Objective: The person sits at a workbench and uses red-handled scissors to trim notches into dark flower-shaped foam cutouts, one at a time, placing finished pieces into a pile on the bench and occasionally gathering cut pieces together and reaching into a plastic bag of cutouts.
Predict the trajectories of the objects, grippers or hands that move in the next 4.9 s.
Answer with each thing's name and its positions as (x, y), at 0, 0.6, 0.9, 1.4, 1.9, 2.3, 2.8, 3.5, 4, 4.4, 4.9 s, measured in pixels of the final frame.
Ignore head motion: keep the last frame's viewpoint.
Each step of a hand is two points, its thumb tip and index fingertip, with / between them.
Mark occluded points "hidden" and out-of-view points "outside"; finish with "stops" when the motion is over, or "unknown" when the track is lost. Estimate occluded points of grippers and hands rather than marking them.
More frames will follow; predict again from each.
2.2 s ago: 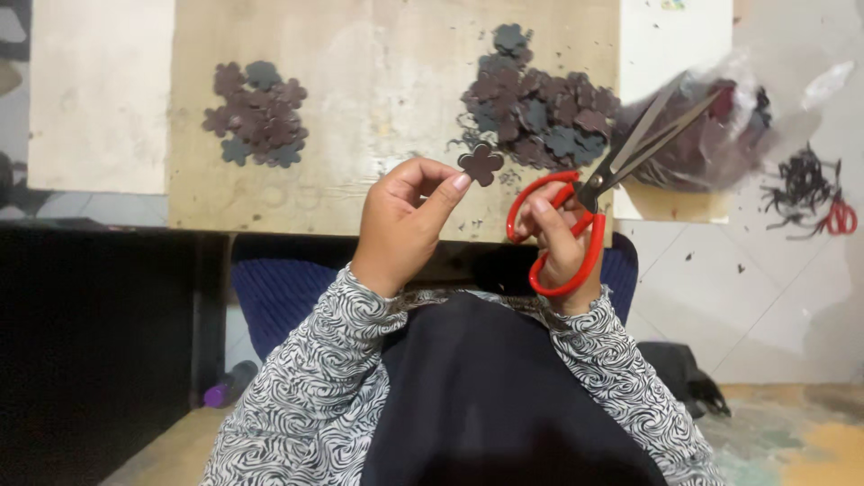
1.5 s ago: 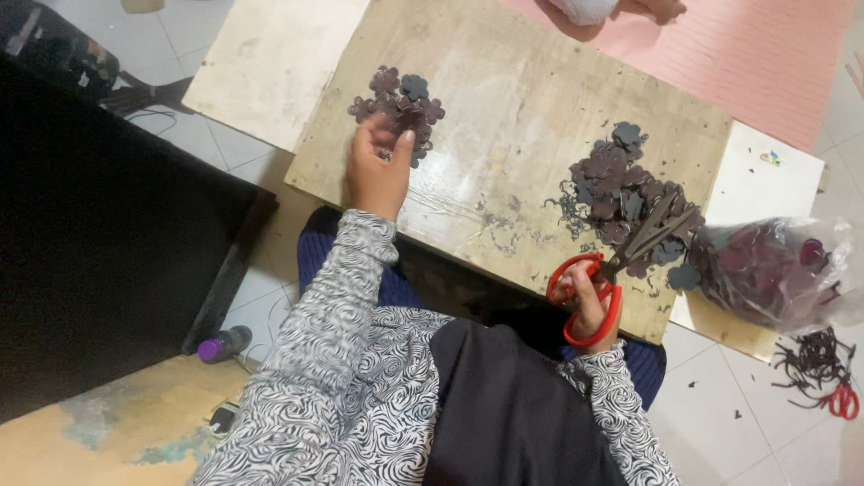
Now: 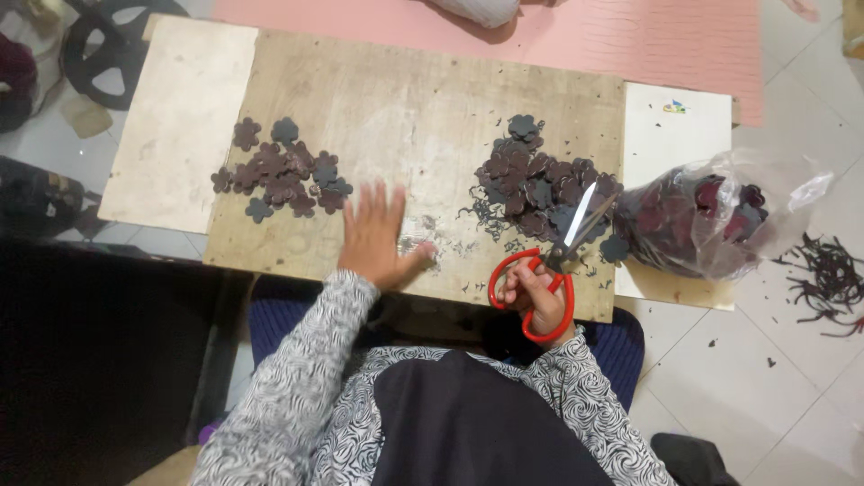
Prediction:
large red-handled scissors: (556, 258) (592, 258) (597, 256) (599, 249) (586, 237) (577, 229) (573, 224) stops
left hand: (436, 243)/(396, 182) (520, 246)/(489, 175) (533, 216)/(505, 164) (515, 189)/(505, 191) (536, 198)/(511, 160) (544, 201)/(520, 147) (539, 194)/(516, 147) (534, 191)/(511, 146) (534, 192)/(510, 148) (528, 193)/(509, 155) (513, 188)/(509, 174)
right hand: (526, 266)/(520, 276) (574, 268)/(556, 267) (580, 258)/(560, 257) (579, 250)/(561, 255) (560, 235)/(550, 246) (551, 233)/(547, 244) (547, 227)/(544, 238) (541, 225)/(541, 235) stops

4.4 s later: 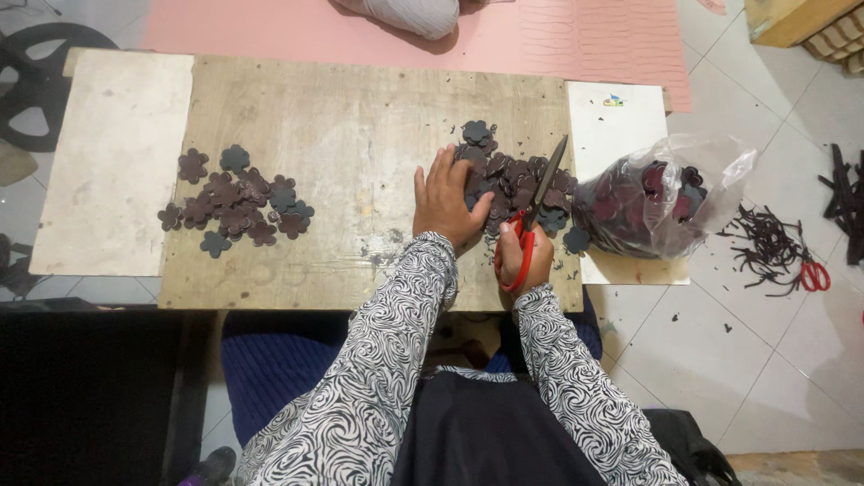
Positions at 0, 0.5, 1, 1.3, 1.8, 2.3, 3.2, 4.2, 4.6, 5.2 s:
left hand: (488, 194)/(466, 159) (474, 191)/(468, 177) (468, 179)/(466, 170) (464, 174)/(458, 164) (470, 178)/(464, 167) (471, 176)/(456, 164) (473, 178)/(460, 166) (472, 179)/(454, 172) stops

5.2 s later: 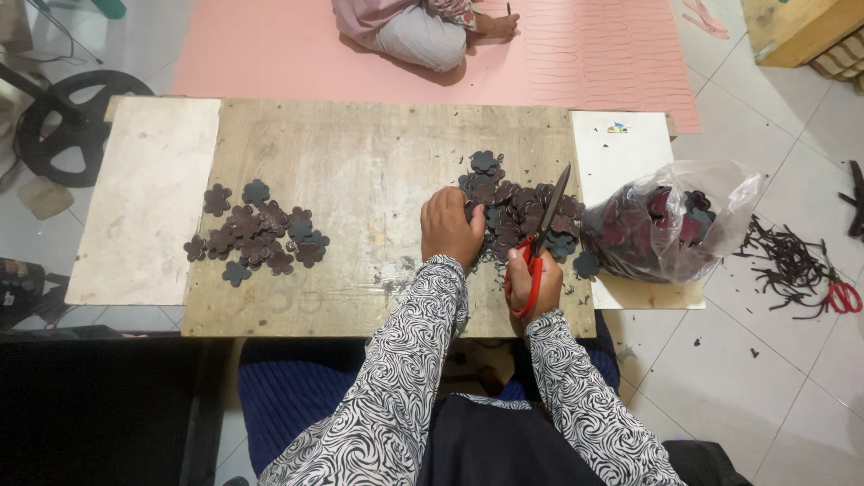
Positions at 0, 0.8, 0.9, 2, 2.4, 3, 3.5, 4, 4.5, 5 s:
large red-handled scissors: (539, 243) (537, 244) (538, 245) (536, 245) (535, 244) (540, 252) (598, 226) (577, 225) (584, 226) (601, 233)
dark flower-shaped cutout: hidden hidden hidden hidden (461, 207) (477, 205) (520, 217) (506, 221) (510, 228) (527, 239)
left hand: (480, 205)/(463, 200) (480, 206)/(463, 200) (480, 207)/(464, 200) (478, 206)/(462, 198) (473, 202)/(462, 199) (475, 207)/(473, 188) (500, 229)/(498, 190) (493, 241)/(488, 196) (494, 244)/(486, 205) (513, 254)/(501, 216)
right hand: (513, 252)/(513, 261) (512, 254)/(512, 262) (512, 254)/(513, 262) (511, 253)/(511, 265) (510, 253)/(510, 262) (505, 257)/(509, 264) (533, 230)/(544, 231) (509, 239)/(538, 235) (513, 240)/(535, 238) (537, 240)/(547, 242)

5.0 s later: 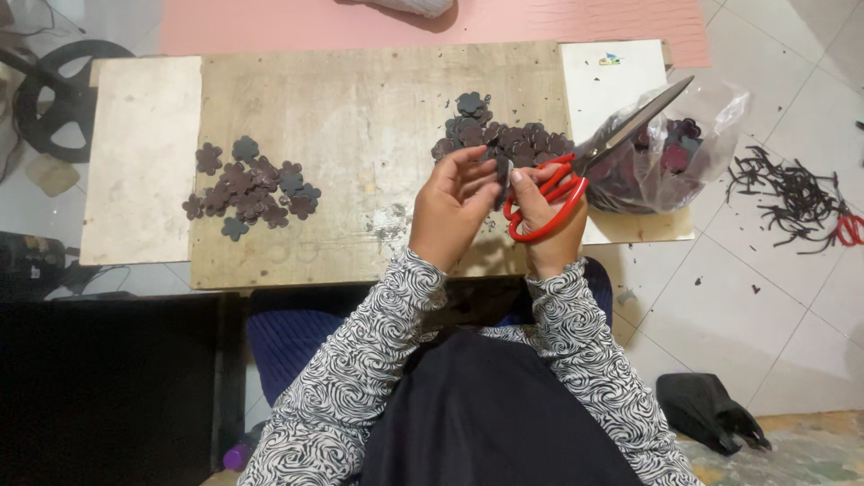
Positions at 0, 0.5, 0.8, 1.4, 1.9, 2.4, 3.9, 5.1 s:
large red-handled scissors: (583, 161) (603, 161) (594, 159) (600, 163) (582, 164) (568, 169) (508, 224) (479, 235)
dark flower-shaped cutout: (509, 173) (520, 167) (517, 165) (513, 167) (500, 172) (486, 170) (445, 177) (465, 185)
left hand: (496, 190)/(482, 151) (468, 176)/(458, 150) (477, 178)/(468, 151) (496, 189)/(485, 189) (488, 181)/(484, 178) (489, 188)/(489, 148) (440, 189)/(430, 164) (455, 200)/(433, 159)
right hand: (519, 173)/(530, 175) (537, 164)/(548, 165) (533, 165)/(542, 170) (534, 172)/(551, 171) (519, 178)/(534, 176) (504, 184)/(516, 179) (475, 276)/(476, 234) (473, 294)/(451, 251)

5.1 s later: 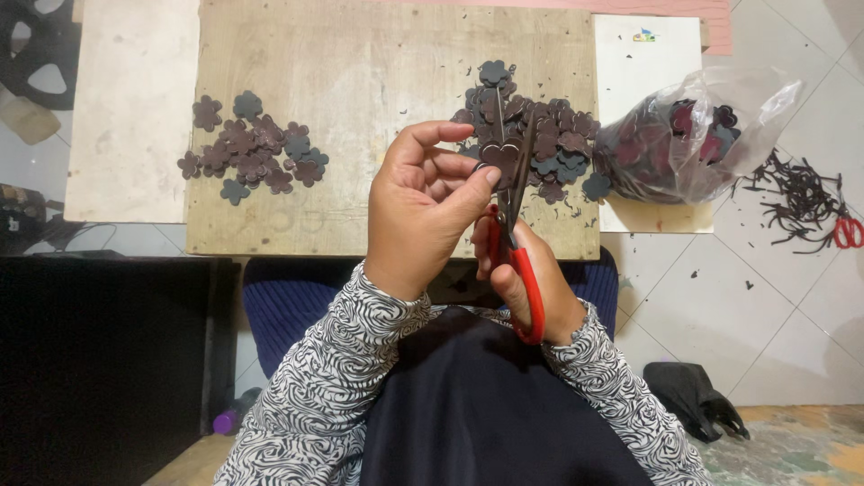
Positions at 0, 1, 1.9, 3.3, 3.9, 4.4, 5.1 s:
large red-handled scissors: (508, 216) (506, 216) (511, 229) (520, 217) (523, 215) (512, 220) (490, 233)
dark flower-shaped cutout: (499, 162) (499, 166) (509, 185) (516, 195) (497, 189) (473, 171) (456, 169)
left hand: (488, 177)/(467, 131) (489, 180)/(468, 129) (497, 190)/(484, 182) (510, 199)/(501, 199) (491, 190)/(485, 177) (476, 183)/(484, 165) (451, 173)/(464, 163)
right hand: (504, 279)/(472, 231) (506, 275)/(478, 240) (522, 283)/(471, 229) (507, 279)/(483, 248) (527, 261)/(489, 234) (514, 273)/(478, 224) (489, 285)/(463, 223)

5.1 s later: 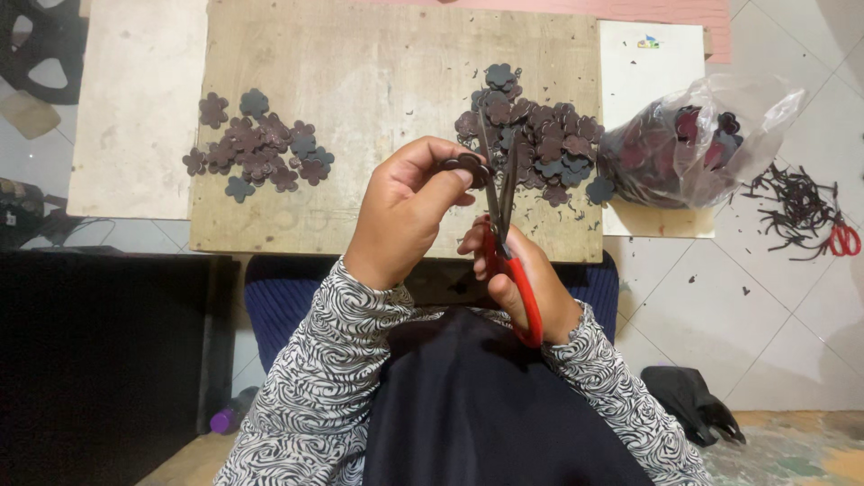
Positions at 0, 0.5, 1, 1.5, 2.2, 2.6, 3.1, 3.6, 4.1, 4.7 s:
dark flower-shaped cutout: (467, 169) (486, 167) (490, 175) (489, 178) (487, 179) (494, 185) (492, 193) stops
left hand: (462, 173)/(475, 163) (481, 181)/(459, 120) (482, 187)/(455, 125) (482, 190)/(455, 128) (482, 190)/(456, 132) (483, 194)/(462, 143) (487, 198)/(481, 180) (491, 196)/(487, 188) (494, 196)/(487, 193) (492, 191)/(491, 182)
right hand: (500, 286)/(470, 223) (500, 284)/(469, 222) (507, 290)/(465, 243) (508, 289)/(467, 247) (508, 286)/(473, 249) (510, 290)/(472, 245) (517, 295)/(464, 238) (523, 293)/(466, 225) (526, 296)/(474, 261) (529, 299)/(467, 231)

